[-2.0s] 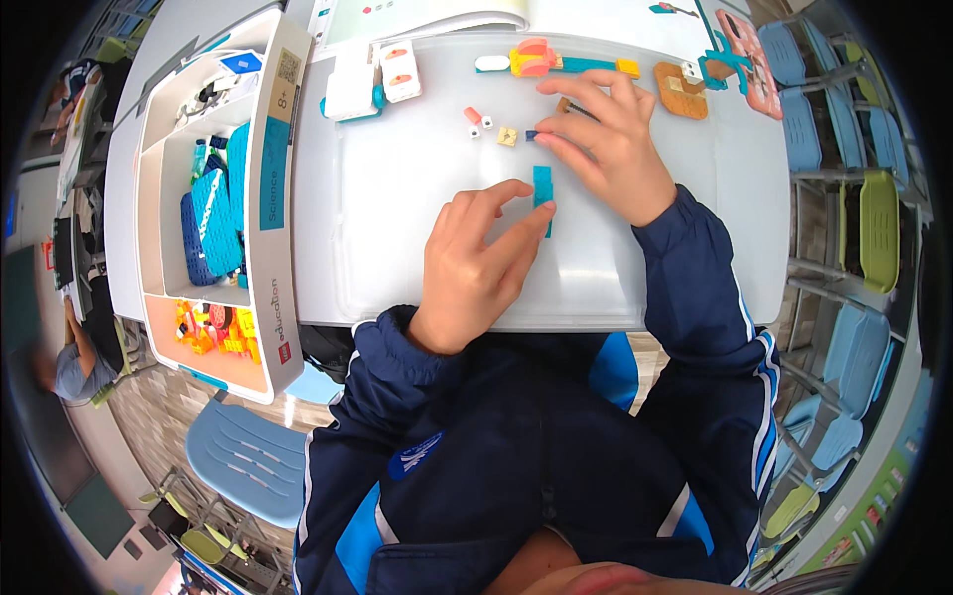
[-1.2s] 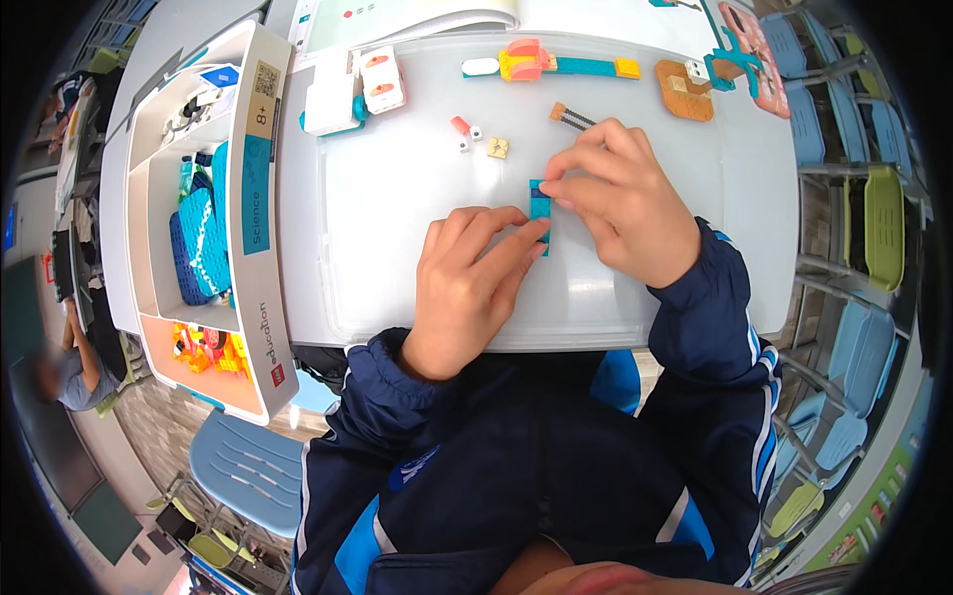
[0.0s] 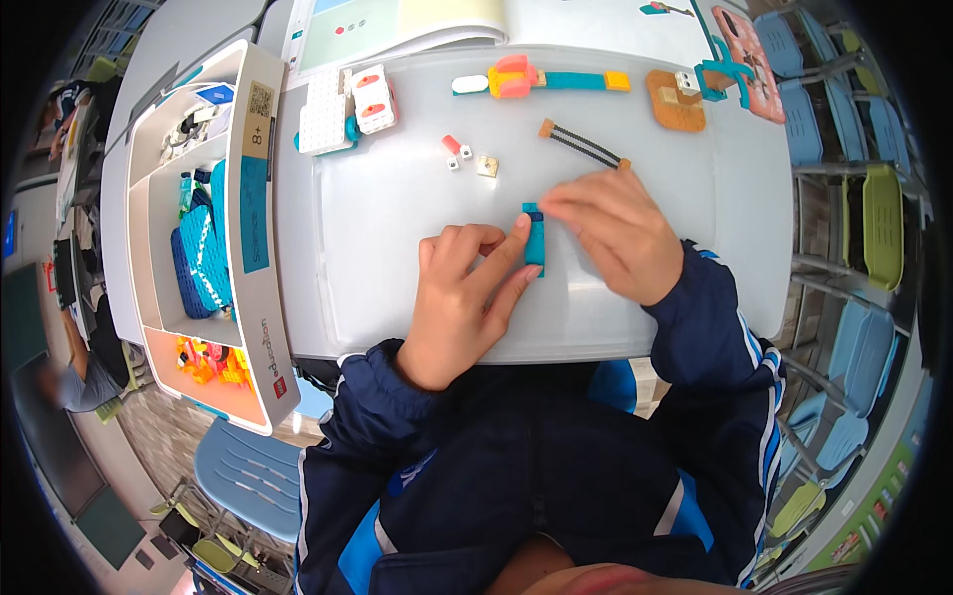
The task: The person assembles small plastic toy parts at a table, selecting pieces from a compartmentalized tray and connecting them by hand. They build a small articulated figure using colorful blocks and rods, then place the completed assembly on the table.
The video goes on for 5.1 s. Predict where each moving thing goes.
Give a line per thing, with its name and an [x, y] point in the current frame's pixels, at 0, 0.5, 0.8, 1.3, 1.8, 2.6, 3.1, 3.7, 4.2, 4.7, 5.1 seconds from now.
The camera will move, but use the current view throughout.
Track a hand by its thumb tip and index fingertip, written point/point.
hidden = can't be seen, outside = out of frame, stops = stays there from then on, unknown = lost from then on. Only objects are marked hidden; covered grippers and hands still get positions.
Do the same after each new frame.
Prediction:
teal curved brick: [535, 242] [540, 253] [545, 257] [548, 265] [550, 271] hidden hidden [526, 218] stops
small dark blue brick: [536, 217] [544, 227] [550, 233] [556, 242] [560, 246] hidden hidden [553, 214] [555, 215] hidden hidden
black double rod with brown ends: [585, 146] [576, 151] [568, 184] [575, 204] [579, 202] [577, 208] [575, 206] [590, 210] [584, 212] [586, 207] hidden
tan square brick: [487, 167] [487, 167] [487, 167] [487, 167] [487, 167] [487, 167] [487, 167] [487, 167] [514, 175] [559, 214] [555, 212]
left hand: [525, 276]/[526, 225] [530, 286]/[531, 232] [529, 290]/[538, 236] [531, 296]/[544, 253] [530, 297]/[548, 256] [499, 304]/[559, 247] [507, 293]/[559, 237] [501, 253]/[496, 222] [496, 252]/[502, 223] stops
right hand: [588, 218]/[557, 198] [628, 175]/[599, 157] [600, 211]/[585, 193] [588, 226]/[573, 216] [581, 239]/[560, 229] [566, 243]/[563, 234] [578, 227]/[567, 197] [568, 193]/[567, 163] [537, 182]/[532, 158] [575, 224]/[565, 201] [572, 214]/[566, 209]

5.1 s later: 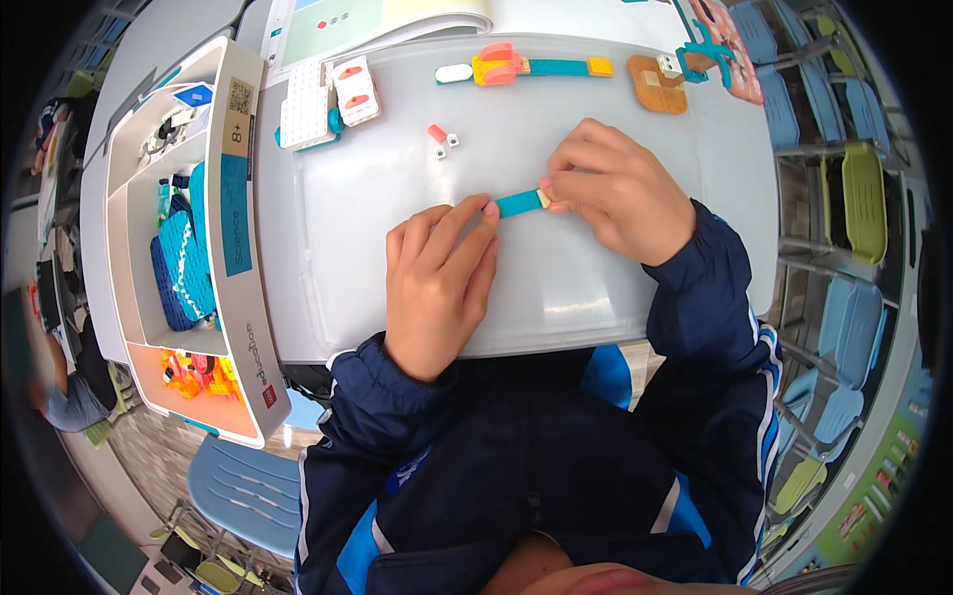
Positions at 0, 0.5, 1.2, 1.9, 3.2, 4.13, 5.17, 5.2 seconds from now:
teal curved brick: [515, 205] [513, 209] [512, 204] [508, 220] [513, 222] [509, 224] [518, 247] [517, 246]
black double rod with brown ends: hidden hidden hidden [567, 201] hidden [556, 180] [564, 203] [563, 206]
tan square brick: [545, 196] [541, 197] [539, 195] [541, 213] hidden [531, 197] [537, 227] [537, 228]
white eye brick: [453, 140] [453, 140] [453, 140] [453, 140] [528, 213] hidden [530, 242] [529, 243]
left hand: [483, 247]/[490, 212] [477, 253]/[489, 215] [484, 254]/[488, 214] [483, 244]/[483, 226] [495, 252]/[499, 222] [495, 250]/[498, 221] [503, 270]/[504, 244] [503, 269]/[504, 243]
right hand: [561, 200]/[554, 194] [557, 207]/[553, 195] [566, 198]/[563, 201] [469, 140]/[463, 121] [550, 215]/[539, 202] [550, 208]/[534, 207] [465, 149]/[441, 139] [475, 152]/[451, 142]

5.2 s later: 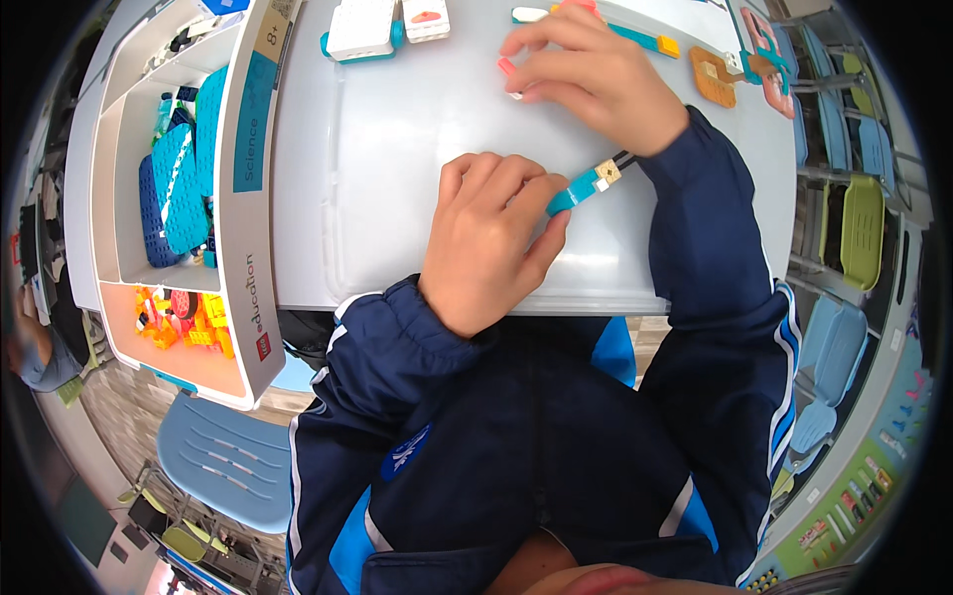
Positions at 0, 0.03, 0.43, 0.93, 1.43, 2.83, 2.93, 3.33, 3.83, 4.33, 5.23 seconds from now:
teal curved brick: [573, 193] [573, 192] [572, 165] [580, 174] [576, 169] [571, 182] [570, 182] [572, 188] [570, 183] [579, 186] [579, 192]
small dark blue brick: hidden hidden [586, 153] [588, 160] hidden hidden hidden hidden hidden [602, 190] [600, 190]
black double rod with brown ends: [627, 158] [626, 160] [626, 123] [616, 115] [629, 97] [647, 145] [647, 148] [649, 162] [652, 182] hidden hidden
tan square brick: [608, 173] [609, 173] [601, 158] [603, 161] hidden hidden hidden [620, 175] [626, 176] hidden hidden
white eye brick: [515, 94] [523, 95] [616, 183] [595, 180] hidden hidden hidden hidden hidden hidden hidden
small pink brick: [506, 67] [506, 67] [506, 67] [506, 67] [506, 67] [600, 151] [601, 175] [603, 175] [602, 174] [603, 174] [592, 176]
left hand: [551, 216]/[561, 187] [552, 215]/[562, 186] [548, 197]/[556, 173] [562, 212]/[569, 190] [557, 209]/[565, 185] [556, 202]/[565, 165] [556, 201]/[565, 166] [566, 197]/[577, 167] [570, 195]/[563, 161] [566, 193]/[557, 163] [559, 186]/[558, 163]
right hand: [536, 83]/[514, 68] [546, 88]/[524, 72] [633, 189]/[626, 171] [616, 190]/[611, 173] [608, 173]/[591, 147] [607, 165]/[597, 134] [611, 188]/[604, 162] [609, 192]/[606, 164] [602, 190]/[593, 159] [602, 174]/[588, 159] [583, 202]/[588, 162]

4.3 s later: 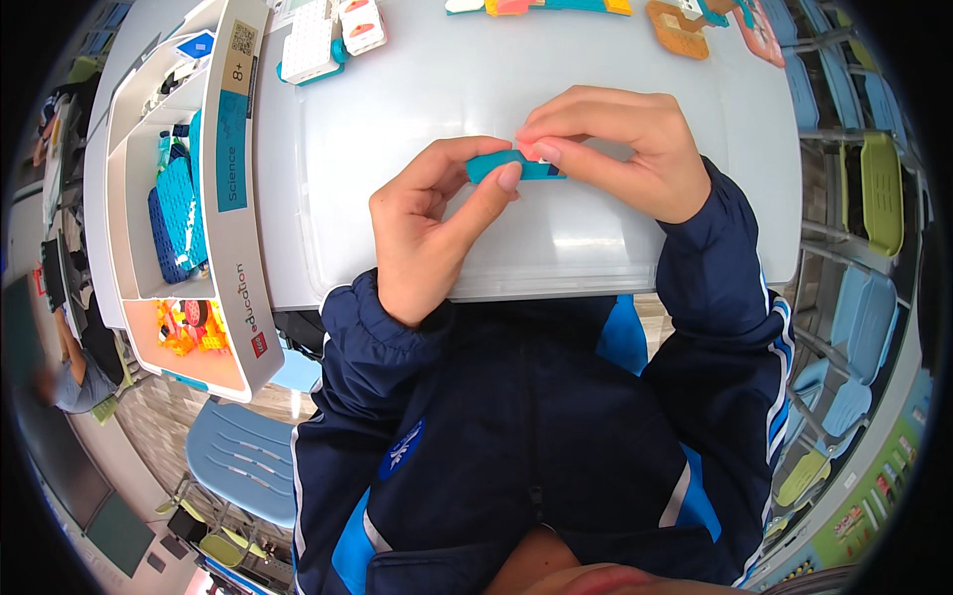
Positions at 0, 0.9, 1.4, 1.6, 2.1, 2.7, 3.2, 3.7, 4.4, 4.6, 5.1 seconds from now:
teal curved brick: [500, 167] [503, 173] [510, 182] [514, 187] [492, 138] [486, 138] [486, 138] [486, 138] [486, 138] hidden hidden
small pink brick: [529, 150] [517, 155] [530, 164] [535, 169] [522, 128] stops
left hand: [514, 179]/[505, 150] [504, 172]/[506, 150] [511, 185]/[508, 155] [522, 189]/[517, 153] [501, 163]/[518, 131] [482, 188]/[524, 147] [495, 181]/[535, 134] [505, 178]/[533, 142] [502, 182]/[531, 136] [501, 185]/[547, 133] [500, 193]/[545, 140]
right hand: [547, 153]/[532, 140] [541, 186]/[529, 143] [553, 187]/[536, 151] [554, 194]/[537, 160] outside outside/[709, 2] outside outside outside outside outside

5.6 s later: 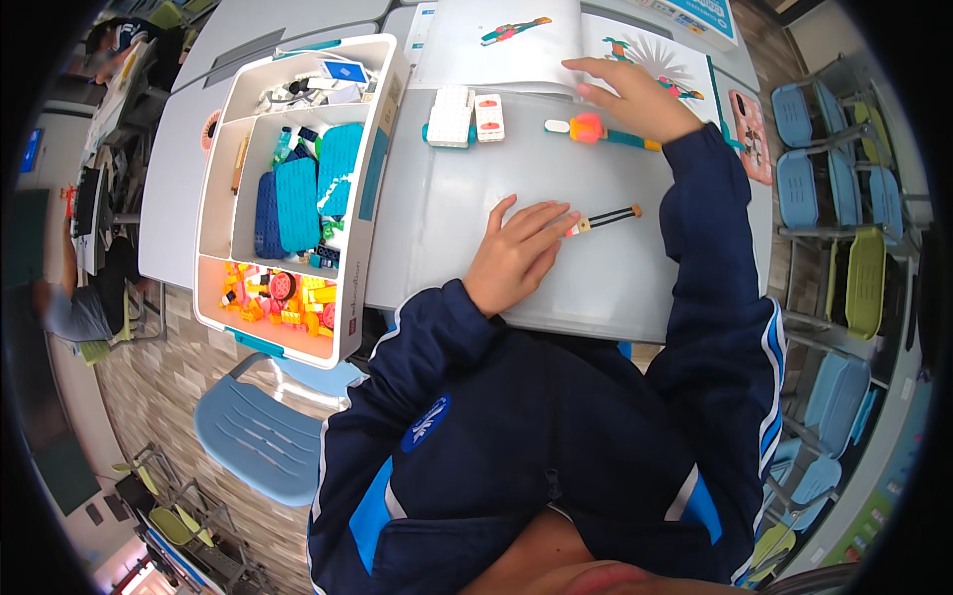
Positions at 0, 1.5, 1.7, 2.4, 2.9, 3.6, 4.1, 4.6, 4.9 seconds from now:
teal curved brick: hidden [552, 175] [547, 186] [601, 131] [556, 161] [549, 169] [547, 172] [556, 172] [549, 178]
small dark blue brick: hidden hidden hidden hidden [571, 183] [565, 189] [562, 194] [573, 194] [566, 201]
black double rod with brown ends: [612, 216] [605, 217] [592, 233] [635, 203] [590, 218] [585, 231] [579, 230] [585, 232] [586, 235]
small pink brick: [572, 229] hidden hidden hidden hidden hidden hidden [579, 176] [569, 180]
teal, yellow and pink brick assembly: [603, 132] [574, 172] [564, 194] [526, 203] [541, 212] stops
left hand: [551, 248]/[576, 222] [550, 220]/[531, 172] [550, 208]/[540, 172] [495, 187]/[502, 166] [517, 195]/[519, 171] [527, 201]/[528, 173] [536, 213]/[532, 178] [526, 217]/[519, 178] [528, 214]/[520, 178]
right hand: [581, 91]/[566, 67] [575, 198]/[566, 175] [566, 206]/[551, 185] [626, 144]/[596, 141] [588, 172]/[564, 160] [580, 179]/[558, 168] [574, 186]/[555, 173] [588, 185]/[562, 170] [581, 195]/[563, 178]

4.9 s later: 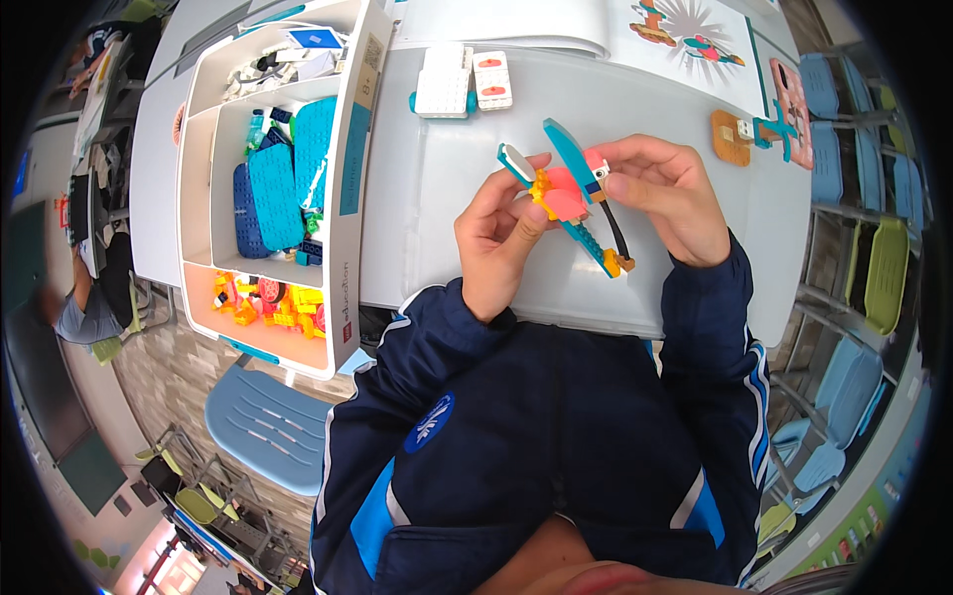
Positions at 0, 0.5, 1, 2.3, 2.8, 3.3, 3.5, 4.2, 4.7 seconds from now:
teal curved brick: [569, 155] [564, 158] [560, 156] [572, 157] [591, 151] [589, 181] [585, 184] [590, 202] [593, 166]
small dark blue brick: [591, 187] [588, 190] [584, 186] [602, 170] hidden hidden hidden hidden hidden
black double rod with brown ends: [615, 232] [615, 228] [617, 237] [644, 215] [630, 231] hidden hidden hidden [638, 245]
teal, yellow and pink brick assembly: [564, 210] [568, 212] [565, 209] [564, 212] [556, 212] [539, 231] [536, 234] [550, 249] [552, 219]
left hand: [544, 202]/[534, 153] [551, 203]/[547, 159] [540, 189]/[547, 158] [536, 194]/[551, 155] [540, 196]/[543, 150] [542, 226]/[541, 176] [539, 229]/[536, 179] [547, 236]/[544, 206] [544, 207]/[540, 170]
right hand: [610, 182]/[587, 157] [605, 183]/[584, 160] [598, 184]/[576, 154] [604, 152]/[576, 146] [576, 178]/[564, 164] [570, 209]/[565, 194] [567, 213]/[561, 201] [575, 232]/[571, 217] [574, 193]/[565, 182]

